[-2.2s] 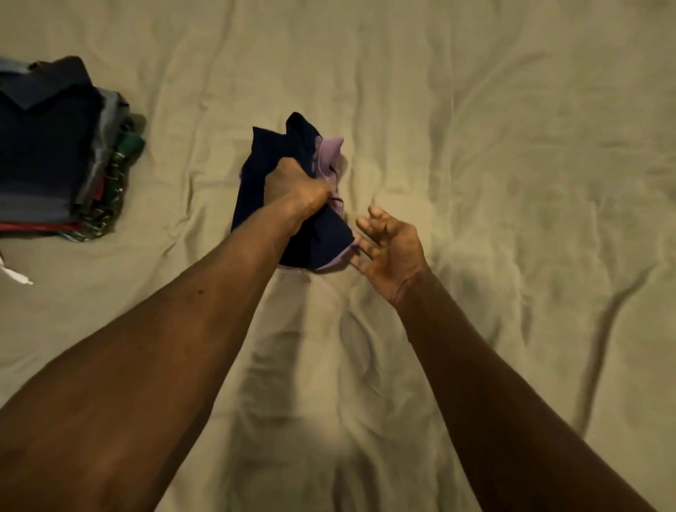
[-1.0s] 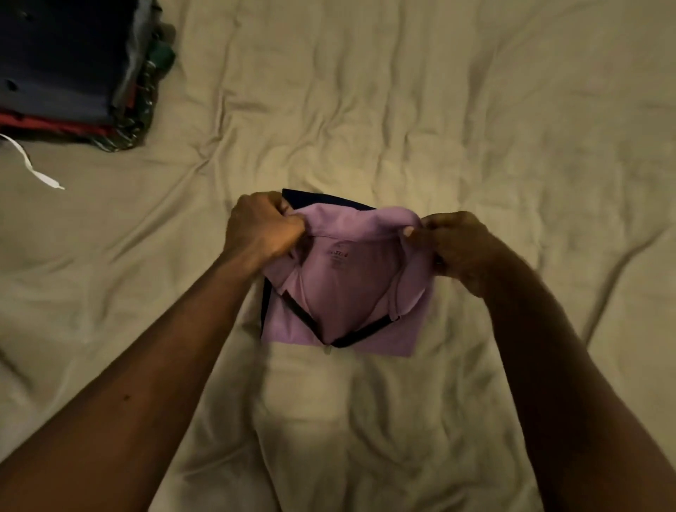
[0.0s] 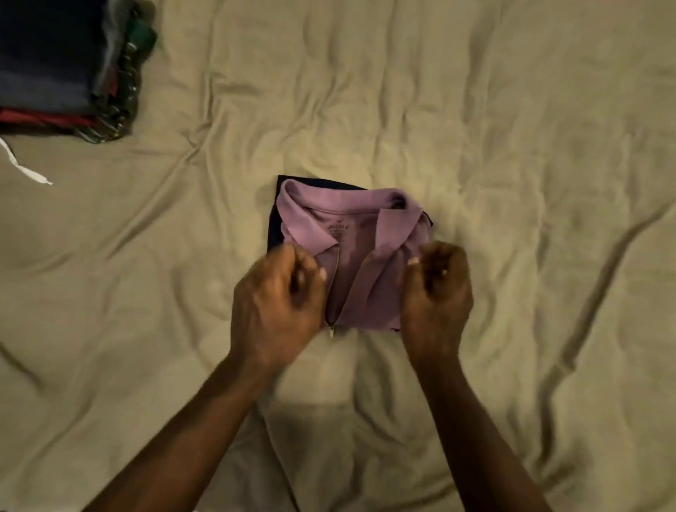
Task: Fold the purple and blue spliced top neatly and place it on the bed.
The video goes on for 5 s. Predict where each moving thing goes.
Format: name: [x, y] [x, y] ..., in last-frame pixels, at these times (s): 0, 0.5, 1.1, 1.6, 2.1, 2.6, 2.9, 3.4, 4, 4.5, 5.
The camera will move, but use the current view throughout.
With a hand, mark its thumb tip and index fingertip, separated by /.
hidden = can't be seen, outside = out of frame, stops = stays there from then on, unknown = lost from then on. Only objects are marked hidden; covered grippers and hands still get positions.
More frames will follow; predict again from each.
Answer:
purple and navy zip-collar top: [351, 257] [349, 258] [354, 258] [357, 265] [352, 262] [364, 243] [359, 248] [336, 247] [219, 45] [221, 37] [221, 37]
left hand: [317, 272]/[304, 278] [330, 321]/[329, 317] [327, 305]/[317, 301] [334, 258]/[321, 256] [282, 210]/[273, 228] [252, 217]/[247, 239] [266, 247]/[254, 275] [301, 222]/[296, 220] [201, 70]/[174, 52] [282, 162]/[265, 111] outside
right hand: [413, 263]/[421, 251] [341, 331]/[356, 325] [334, 312]/[345, 320] [323, 321]/[327, 334] [431, 238]/[429, 253] [446, 250]/[437, 263] [423, 263]/[420, 289] [370, 243]/[379, 230] [285, 96]/[314, 86] [352, 163]/[372, 134] outside

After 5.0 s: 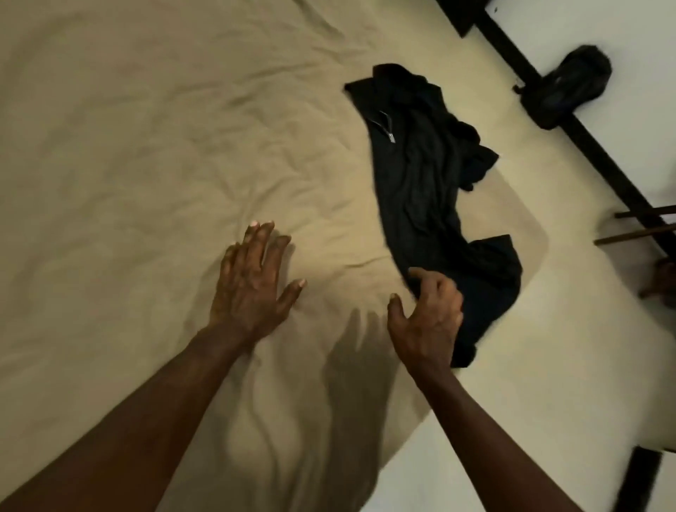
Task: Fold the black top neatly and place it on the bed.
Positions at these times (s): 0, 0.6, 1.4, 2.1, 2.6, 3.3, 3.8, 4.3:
black short-sleeved top: [433, 201] [433, 201] [369, 282] hidden hidden hidden hidden hidden
left hand: [300, 282]/[282, 242] [338, 277]/[302, 236] [327, 265]/[328, 270] unknown
right hand: [393, 298]/[413, 274] [436, 242]/[476, 222] [388, 259]/[425, 238] unknown

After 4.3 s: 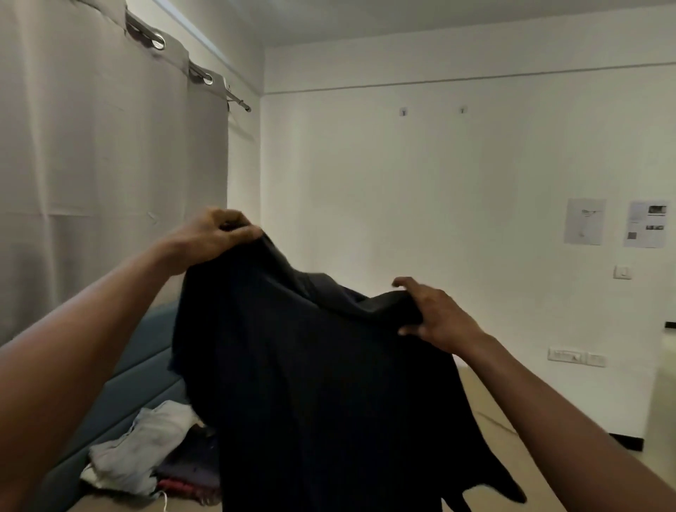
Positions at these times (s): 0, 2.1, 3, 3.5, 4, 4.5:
black short-sleeved top: [322, 396] outside outside outside outside outside
left hand: [264, 230]/[256, 240] [76, 476]/[90, 470] outside [296, 497]/[294, 498] outside outside
right hand: [400, 337]/[396, 291] outside outside outside outside outside

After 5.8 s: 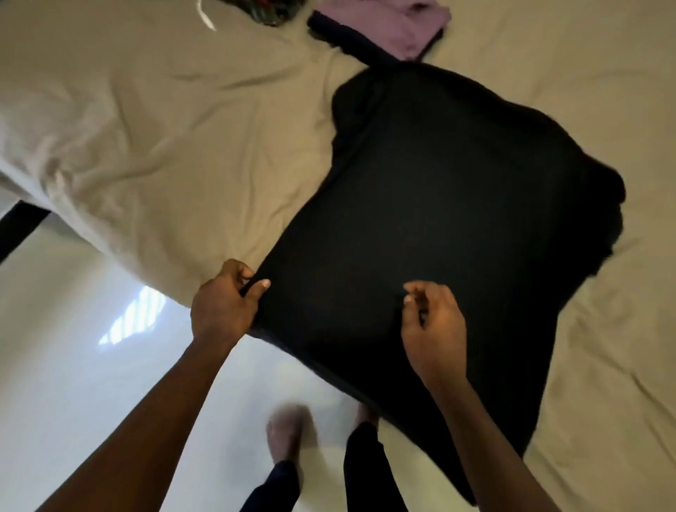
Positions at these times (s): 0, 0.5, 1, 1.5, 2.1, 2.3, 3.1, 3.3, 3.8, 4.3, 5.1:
black short-sleeved top: [433, 248] [415, 250] [425, 236] [435, 252] [459, 269] [461, 268] [462, 261] [466, 249] [460, 223] [480, 208] [496, 190]
left hand: [264, 278]/[247, 278] [277, 269]/[247, 278] [276, 267]/[255, 271] [276, 321]/[264, 292] [362, 381]/[359, 315] [369, 362]/[338, 336] [407, 376]/[397, 348] [415, 324]/[402, 331] [408, 121]/[394, 115] [431, 97]/[437, 90] [509, 162]/[488, 138]
right hand: [410, 299]/[407, 287] [325, 145]/[305, 115] [348, 149]/[309, 137] [362, 164]/[339, 153] [474, 208]/[455, 159] [451, 184]/[467, 152] [456, 184]/[482, 157] [476, 159]/[528, 131] [504, 101]/[495, 123] [524, 139]/[525, 145] [514, 112]/[507, 122]

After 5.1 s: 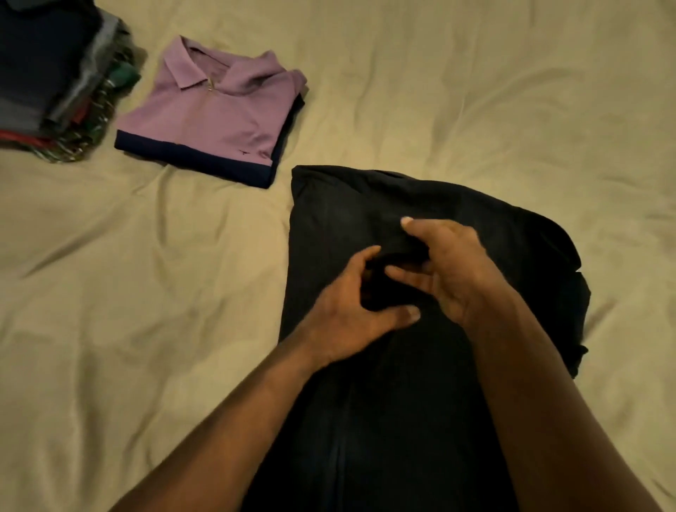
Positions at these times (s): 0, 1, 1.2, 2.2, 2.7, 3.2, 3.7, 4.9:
black short-sleeved top: [412, 343] [420, 352] [416, 356] [409, 358] [408, 352] [421, 352] [421, 355] [415, 383]
left hand: [415, 310]/[386, 256] [366, 342]/[366, 331] [366, 308]/[333, 335] [328, 277]/[349, 242] [421, 220]/[440, 156] [425, 218]/[439, 189] [436, 191]/[437, 168] [433, 258]/[434, 243]
right hand: [405, 222]/[403, 230] [368, 198]/[378, 210] [364, 207]/[375, 212] [337, 316]/[368, 260] [527, 255]/[572, 208] [492, 334]/[491, 300] [555, 297]/[590, 286] [507, 439]/[516, 433]

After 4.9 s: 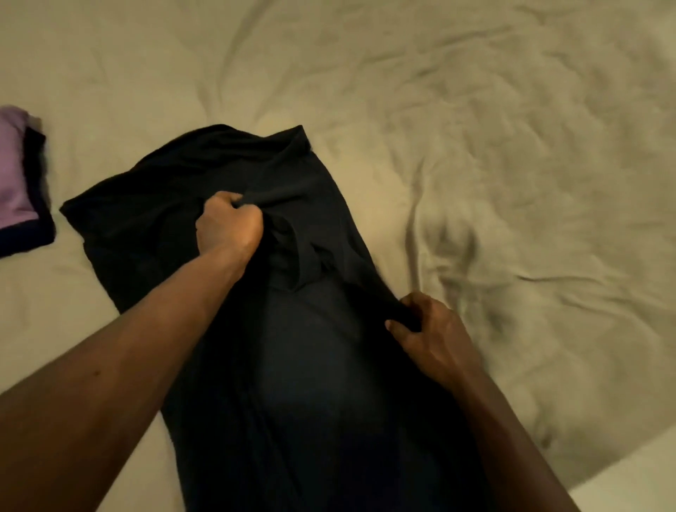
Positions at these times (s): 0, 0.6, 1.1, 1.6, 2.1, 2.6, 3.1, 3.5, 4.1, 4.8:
black short-sleeved top: [290, 327] [265, 378] [289, 382] [281, 381] [277, 393] [291, 430] [275, 442] [274, 400] [245, 338] [216, 321]
left hand: [240, 212]/[242, 198] [252, 191]/[220, 153] [274, 173]/[254, 132] [329, 437]/[372, 415] [301, 482]/[364, 462] outside [351, 429]/[345, 406] [228, 286]/[223, 286] [104, 196]/[107, 204] [63, 240]/[31, 232]
right hand: [388, 320]/[395, 311] [253, 391]/[270, 365] [359, 433]/[385, 405] outside outside outside outside [315, 480]/[346, 414] [230, 204]/[243, 170] [198, 188]/[171, 141]

